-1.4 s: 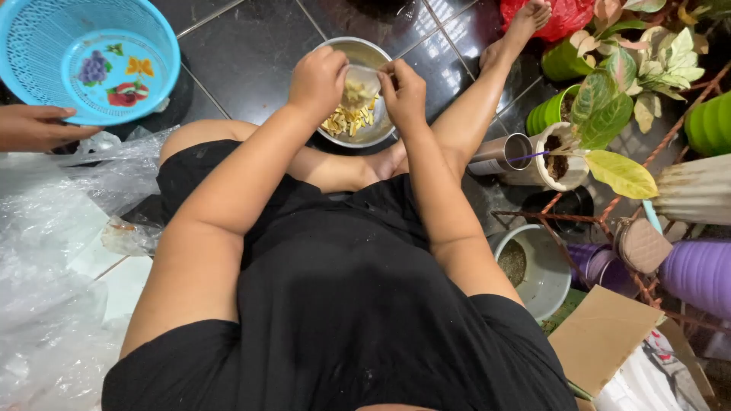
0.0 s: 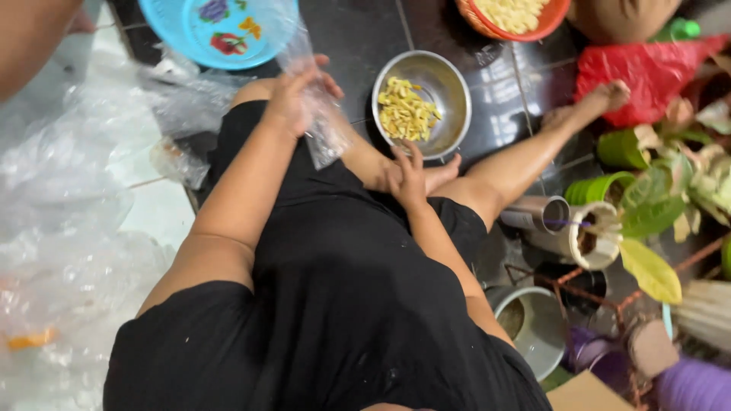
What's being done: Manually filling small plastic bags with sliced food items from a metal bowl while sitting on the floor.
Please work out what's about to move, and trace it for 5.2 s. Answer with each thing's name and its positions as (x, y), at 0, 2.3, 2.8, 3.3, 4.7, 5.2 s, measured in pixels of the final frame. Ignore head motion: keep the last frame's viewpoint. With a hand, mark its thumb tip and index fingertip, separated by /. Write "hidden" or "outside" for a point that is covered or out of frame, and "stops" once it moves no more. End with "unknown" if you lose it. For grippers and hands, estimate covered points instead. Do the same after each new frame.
small clear plastic bag of sliced food: hidden hidden hidden outside (365, 164) (375, 176)
right hand: (388, 166)/(394, 146) (398, 158)/(399, 151) (400, 157)/(399, 151) (403, 154)/(400, 148) (383, 167)/(383, 163) (387, 169)/(388, 166)

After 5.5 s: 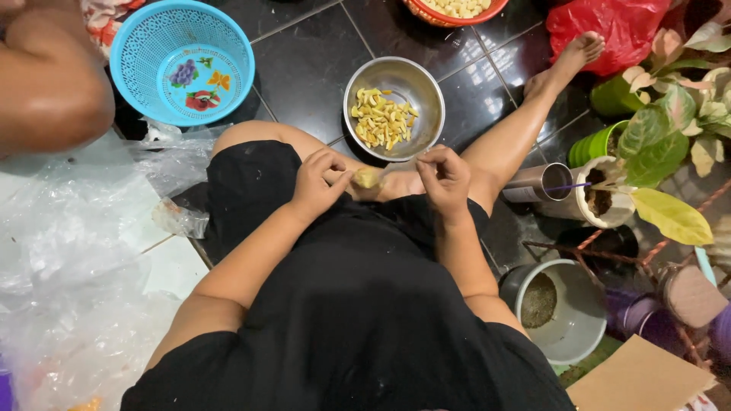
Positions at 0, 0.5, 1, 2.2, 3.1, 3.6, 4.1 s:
small clear plastic bag of sliced food: (371, 179) (390, 161) (368, 140) (391, 84) (398, 75) (406, 79) (411, 76)
left hand: (353, 171)/(342, 171) (344, 163)/(368, 190) (324, 124)/(325, 104) (383, 103)/(400, 37) (376, 66)/(374, 71) (390, 58)/(388, 62) (405, 81)/(414, 44)
right hand: (419, 161)/(420, 159) (438, 145)/(442, 146) (469, 152)/(472, 149) (408, 66)/(406, 71) (429, 57)/(425, 61) (447, 55)/(440, 59) (438, 69)/(437, 68)

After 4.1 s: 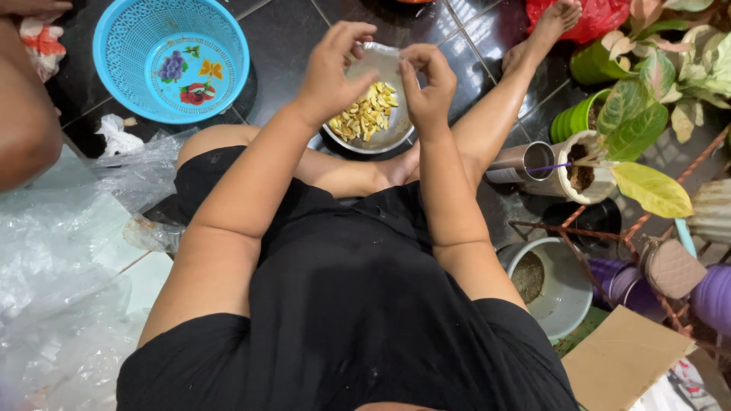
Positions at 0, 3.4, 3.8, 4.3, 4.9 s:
small clear plastic bag of sliced food: hidden outside (375, 160) (394, 150) (405, 108)
left hand: (372, 73)/(376, 33) (14, 197)/(6, 198) (366, 147)/(369, 139) (373, 120)/(373, 116) (317, 93)/(313, 84)
right hand: (404, 59)/(403, 58) (390, 128)/(388, 128) (403, 139)/(371, 124) (405, 139)/(394, 131) (430, 120)/(425, 114)

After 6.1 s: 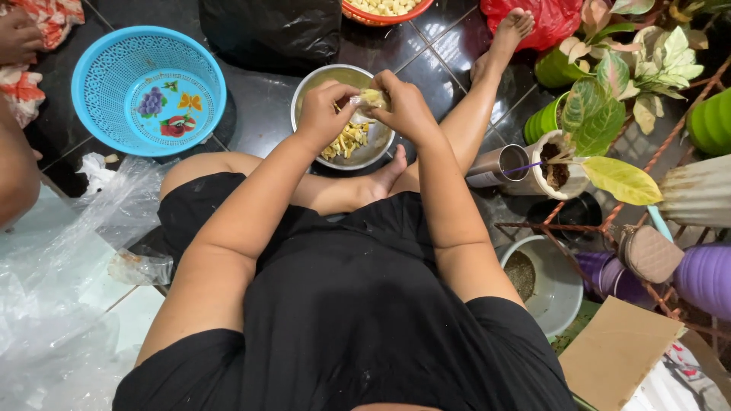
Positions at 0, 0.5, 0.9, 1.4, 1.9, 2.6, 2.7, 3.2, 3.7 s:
small clear plastic bag of sliced food: (367, 104) (360, 95) (356, 96) (354, 97) (354, 98) (356, 103) (355, 105) (354, 99) (367, 83)
left hand: (356, 101)/(358, 93) (342, 90)/(344, 92) (342, 82)/(341, 88) (342, 77)/(341, 83) (337, 78)/(333, 85) (350, 92)/(341, 97) (348, 93)/(343, 95) (309, 88)/(311, 84) (301, 127)/(305, 135)
right hand: (369, 113)/(375, 90) (372, 99)/(375, 91) (373, 88)/(373, 86) (377, 82)/(375, 81) (382, 82)/(379, 82) (377, 87)/(375, 89) (370, 94)/(369, 82) (382, 70)/(381, 77) (412, 73)/(410, 81)

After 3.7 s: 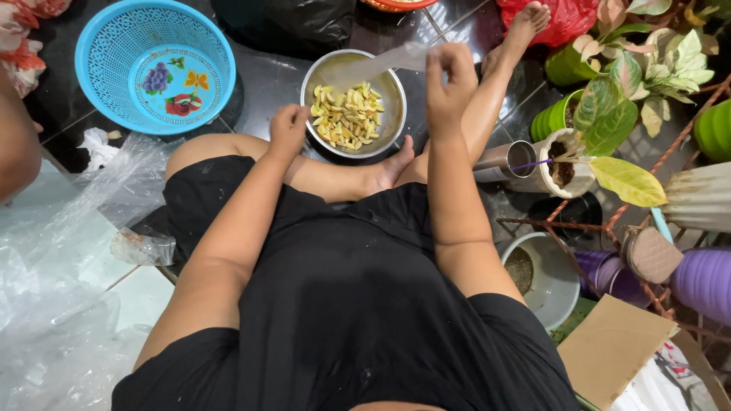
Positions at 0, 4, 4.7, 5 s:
right hand: (431, 56)/(428, 64) (352, 153)/(351, 145) (348, 154)/(349, 145) (352, 147)/(353, 147)

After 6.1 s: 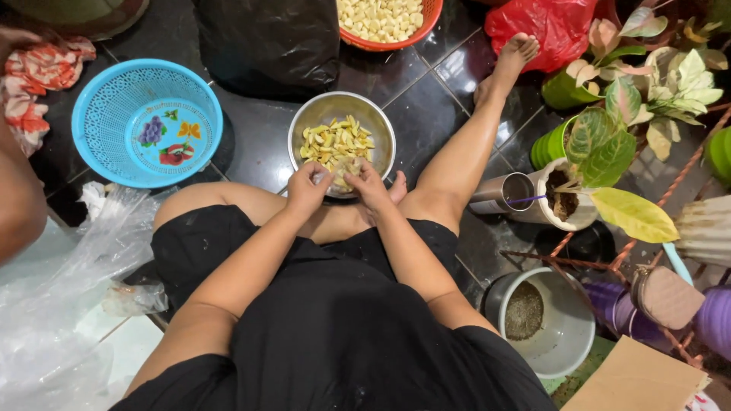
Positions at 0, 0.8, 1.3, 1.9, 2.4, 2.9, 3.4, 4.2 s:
small clear plastic bag of sliced food: (342, 175) (344, 167) (359, 150) (391, 134) (371, 126) (363, 128) (357, 130) (357, 122)
left hand: (332, 175)/(326, 172) (305, 158)/(301, 158) (264, 136)/(264, 138) (286, 139)/(277, 134) (360, 118)/(359, 115) (347, 113)/(348, 115) (342, 110)/(340, 116) (337, 95)/(334, 104)
right hand: (344, 171)/(348, 162) (359, 160)/(366, 154) (394, 147)/(401, 139) (411, 140)/(423, 118) (380, 133)/(378, 106) (387, 122)/(382, 116) (389, 117)/(387, 118) (390, 102)/(390, 91)

